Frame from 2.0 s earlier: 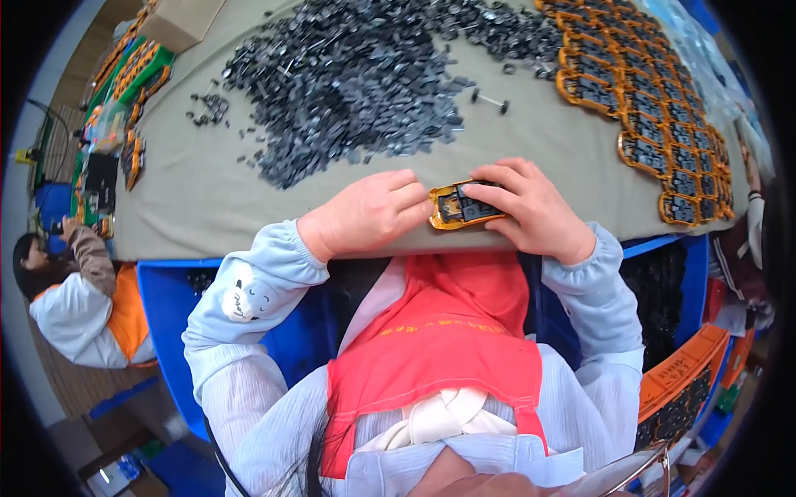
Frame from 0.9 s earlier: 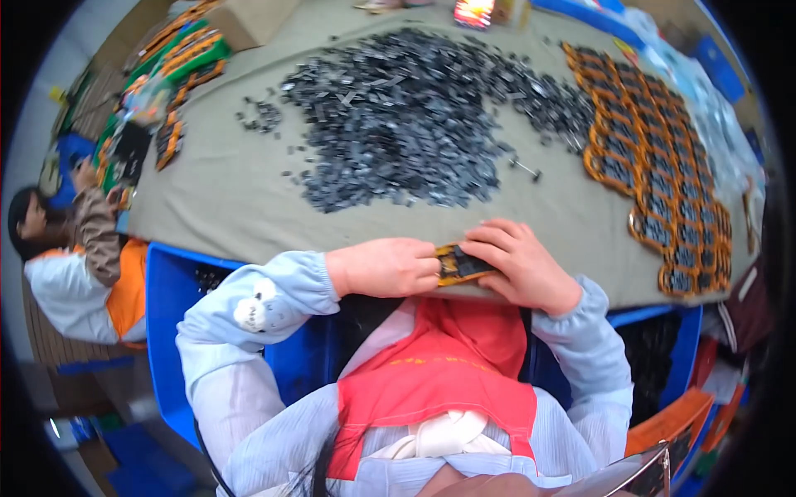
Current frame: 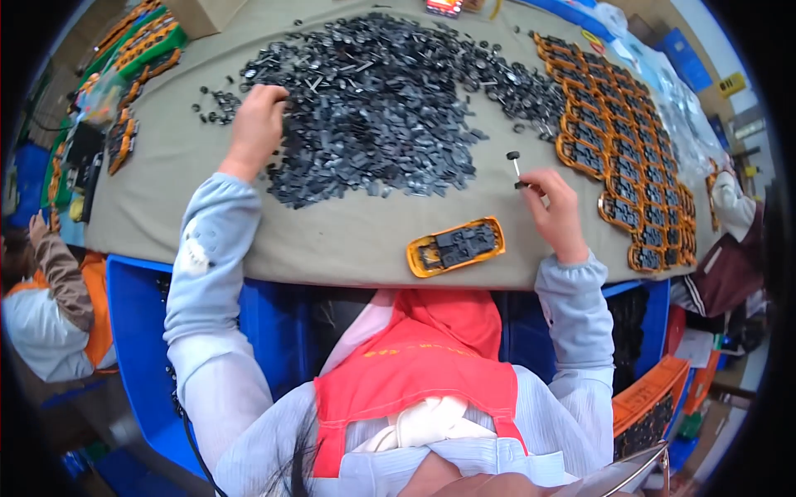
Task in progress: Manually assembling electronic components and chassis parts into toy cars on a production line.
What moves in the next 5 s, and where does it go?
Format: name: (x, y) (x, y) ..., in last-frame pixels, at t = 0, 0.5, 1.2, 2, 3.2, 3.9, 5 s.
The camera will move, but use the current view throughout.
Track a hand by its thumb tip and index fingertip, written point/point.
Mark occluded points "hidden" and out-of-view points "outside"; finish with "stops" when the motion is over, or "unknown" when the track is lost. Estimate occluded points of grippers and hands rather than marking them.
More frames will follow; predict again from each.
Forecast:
orange toy car body: (455, 246) (455, 246) (452, 245) (430, 228) (446, 228) (444, 234) (427, 233)
axle with two black wheels: (516, 170) (488, 238) (479, 246) (434, 223) hidden (465, 234) hidden
axle with two black wheels: hidden (373, 235) (419, 246) (396, 226) hidden (407, 232) hidden
black chassis plate: hidden hidden hidden hidden (549, 272) (547, 229) (417, 228)
left hand: (284, 101)/(286, 94) (363, 258)/(371, 249) (415, 269)/(426, 234) (382, 244)/(410, 205) (484, 255)/(481, 235) (410, 254)/(418, 202) (415, 259)/(422, 197)
right hand: (527, 192)/(527, 180) (503, 261)/(500, 250) (487, 267)/(482, 230) (641, 311)/(643, 309) (548, 260)/(562, 242) (568, 219)/(532, 213) (457, 259)/(444, 222)

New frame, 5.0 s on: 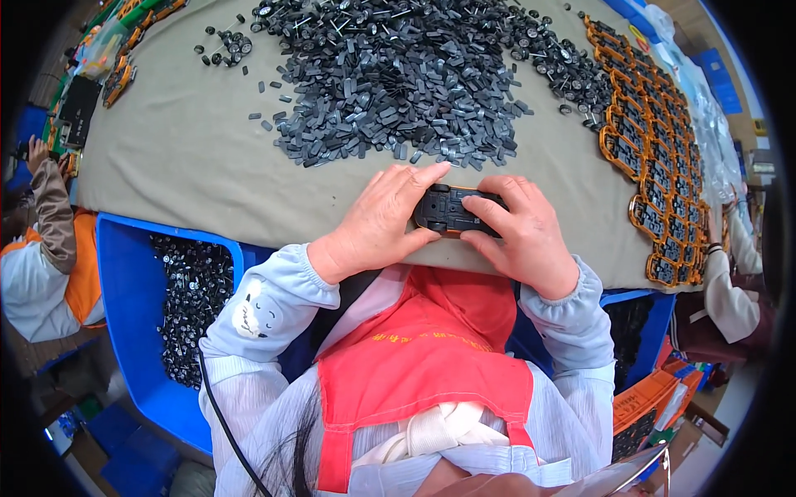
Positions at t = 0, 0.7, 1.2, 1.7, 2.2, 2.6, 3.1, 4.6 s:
orange toy car body: (458, 211) (481, 214) (479, 208) (410, 196) (115, 150) (106, 148) (102, 141) (102, 141)
orange toy car body: (621, 153) (621, 153) (621, 153) (621, 153) (621, 153) (621, 153) (567, 185) (539, 212)
black chassis plate: (458, 210) (484, 214) (481, 210) (403, 206) (112, 149) (104, 147) (100, 140) (100, 140)
left hand: (434, 234)/(451, 166) (452, 236)/(471, 208) (443, 193)/(448, 174) (411, 177)/(413, 142) (112, 147)/(117, 136) (99, 151)/(105, 150) (367, 145)/(372, 136) (443, 217)/(444, 205)
right hand: (481, 239)/(474, 198) (504, 232)/(504, 193) (509, 215)/(506, 199) (467, 208)/(468, 184) (520, 199)/(515, 195) (609, 170)/(620, 152) (568, 206)/(583, 176) (537, 235)/(550, 199)

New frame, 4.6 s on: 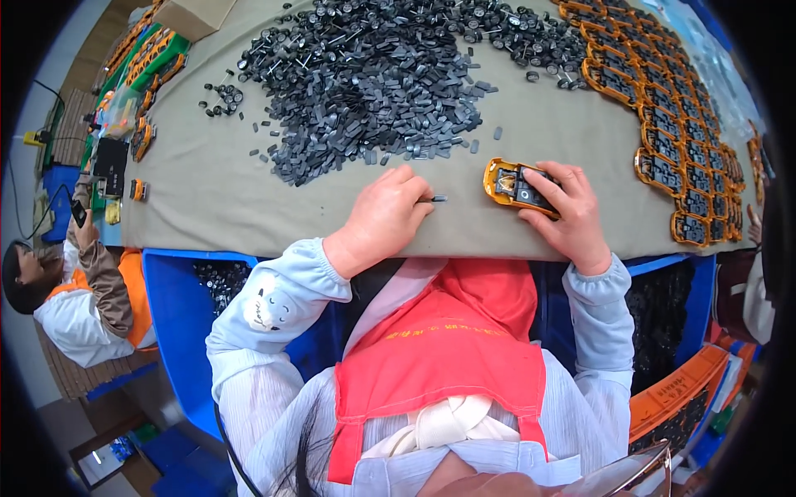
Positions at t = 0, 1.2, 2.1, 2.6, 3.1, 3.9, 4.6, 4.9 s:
orange toy car body: (522, 188) (491, 198) (471, 207) (480, 202) (480, 202) (480, 202) (473, 200) (470, 207)
axle with two black wheels: hidden hidden hidden hidden (571, 82) (514, 197) (504, 202) (490, 197)
axle with two black wheels: hidden hidden hidden hidden hidden (313, 91) (442, 199) (433, 199)
left hand: (428, 210)/(427, 199) (415, 229)/(430, 218) (414, 229)/(426, 218) (352, 156)/(353, 149) (316, 48)/(317, 37) (323, 109)/(315, 100) (441, 221)/(453, 175) (422, 224)/(442, 182)
right hand: (530, 213)/(531, 172) (512, 225)/(495, 184) (493, 228)/(469, 194) (552, 93)/(547, 75) (579, 85)/(576, 80) (531, 224)/(527, 206) (513, 225)/(505, 172) (501, 229)/(502, 175)

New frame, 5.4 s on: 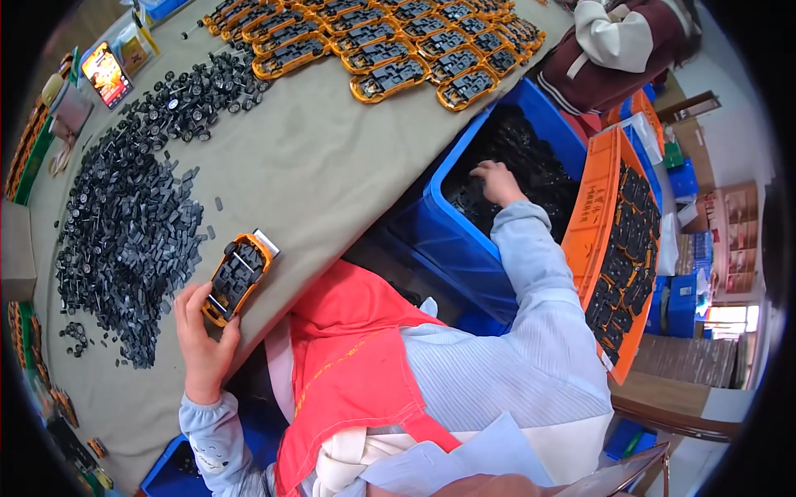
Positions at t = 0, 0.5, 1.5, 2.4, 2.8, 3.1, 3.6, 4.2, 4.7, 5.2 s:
orange toy car body: (238, 277) (233, 281) (229, 289) (232, 287) (246, 275) (249, 274) (249, 274) (249, 271) (237, 297) (224, 285)
black chassis plate: hidden (497, 157) (276, 231) (238, 281) (251, 271) (255, 271) (254, 271) (254, 268) (245, 294) (228, 279)
left hand: (232, 320)/(210, 283) (227, 319)/(199, 286) (237, 310)/(201, 274) (245, 308)/(205, 274) (253, 300)/(235, 279) (251, 307)/(240, 282) (256, 309)/(241, 282) (253, 308)/(236, 283) (212, 307)/(217, 295) (197, 282)/(208, 275)
right hand: (488, 180)/(479, 172) (500, 154)/(501, 144) (314, 250)/(285, 221) (280, 274)/(229, 252) (290, 272)/(251, 233) (290, 273)/(253, 237) (262, 253)/(257, 238) (269, 262)/(257, 239) (262, 283)/(242, 259) (257, 295)/(221, 243)

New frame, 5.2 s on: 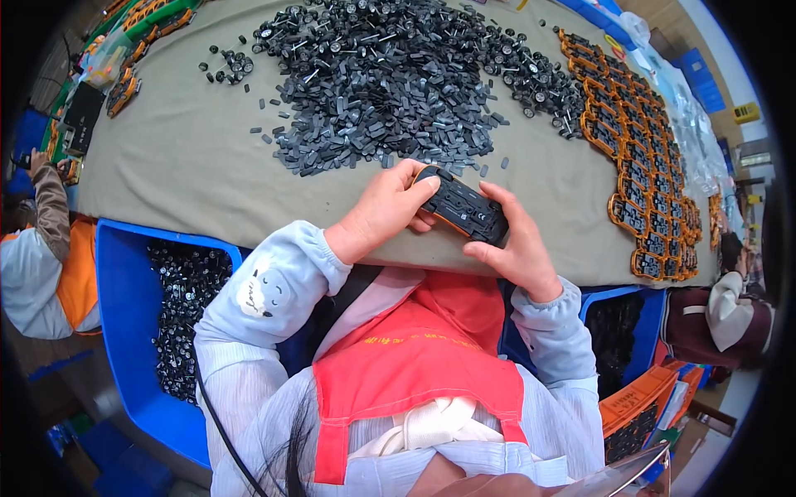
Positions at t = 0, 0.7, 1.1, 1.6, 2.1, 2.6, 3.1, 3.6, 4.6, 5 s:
orange toy car body: (460, 206) (462, 208) (463, 215) (457, 207) (459, 196) (457, 232) (461, 212) (454, 205) (427, 200) (435, 214)
black chassis plate: (461, 205) (462, 209) (463, 216) (457, 208) (459, 198) (459, 233) (461, 214) (454, 205) (426, 200) (435, 216)
left hand: (438, 178)/(439, 181) (439, 225)/(442, 174) (448, 212)/(447, 192) (437, 182)/(444, 182) (425, 165)/(439, 170) (444, 200)/(442, 201) (458, 221)/(454, 197) (454, 207)/(451, 192) (433, 211)/(435, 181) (445, 232)/(440, 181)
right hand: (471, 240)/(488, 182) (478, 221)/(479, 189) (480, 218)/(474, 196) (473, 209)/(465, 200) (476, 204)/(465, 190) (454, 192)/(450, 195) (464, 176)/(462, 177) (462, 166)/(456, 166) (437, 232)/(453, 228) (450, 221)/(451, 208)

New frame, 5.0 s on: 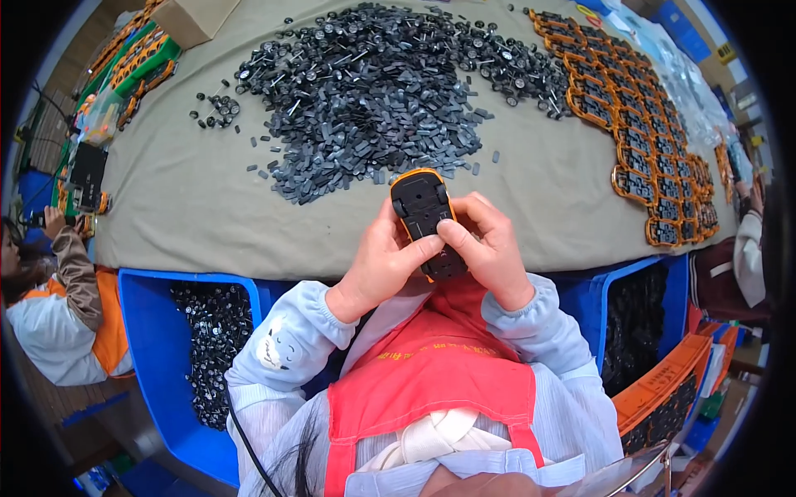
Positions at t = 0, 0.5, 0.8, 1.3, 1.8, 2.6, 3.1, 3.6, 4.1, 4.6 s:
orange toy car body: (429, 224) (442, 241) (436, 243) (126, 193) (118, 203) (126, 200) (133, 196) stops
orange toy car body: (590, 109) (590, 109) (590, 109) (590, 109) (590, 109) (590, 109) (590, 109) (580, 135) (574, 188) (528, 209)
black chassis plate: (429, 225) (442, 243) (437, 245) (120, 192) (113, 202) (120, 198) (130, 194) stops
left hand: (442, 240)/(431, 190) (449, 258)/(441, 208) (442, 254)/(433, 210) (153, 168)/(162, 162) (134, 190)/(137, 189) (139, 193)/(145, 187) (118, 203)/(115, 205) (454, 169)/(460, 164) (479, 158)/(491, 155) (461, 191)/(474, 183)
right hand: (445, 227)/(446, 214) (453, 222)/(448, 216) (439, 209)/(431, 201) (524, 175)/(517, 160) (526, 176)/(520, 165) (528, 188)/(523, 180) (592, 138)/(594, 110) (586, 153)/(593, 129) (567, 210)/(580, 179) (534, 230)/(529, 190)

